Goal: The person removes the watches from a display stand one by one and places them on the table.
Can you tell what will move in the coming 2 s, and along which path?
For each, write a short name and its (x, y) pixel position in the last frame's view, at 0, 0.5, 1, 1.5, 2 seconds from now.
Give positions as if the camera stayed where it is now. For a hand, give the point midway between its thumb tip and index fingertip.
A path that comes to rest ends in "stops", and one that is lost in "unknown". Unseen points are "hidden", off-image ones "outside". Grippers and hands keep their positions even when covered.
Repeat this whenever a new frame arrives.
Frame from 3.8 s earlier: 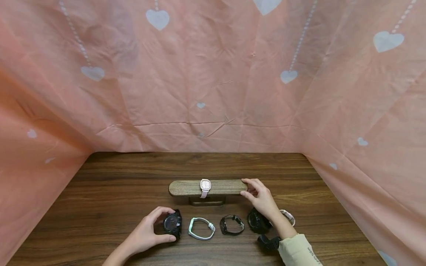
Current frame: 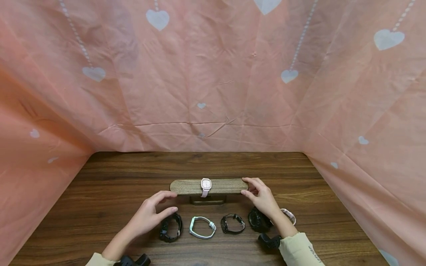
left hand: (181, 203) (184, 198) (187, 193) (196, 188) (202, 184)

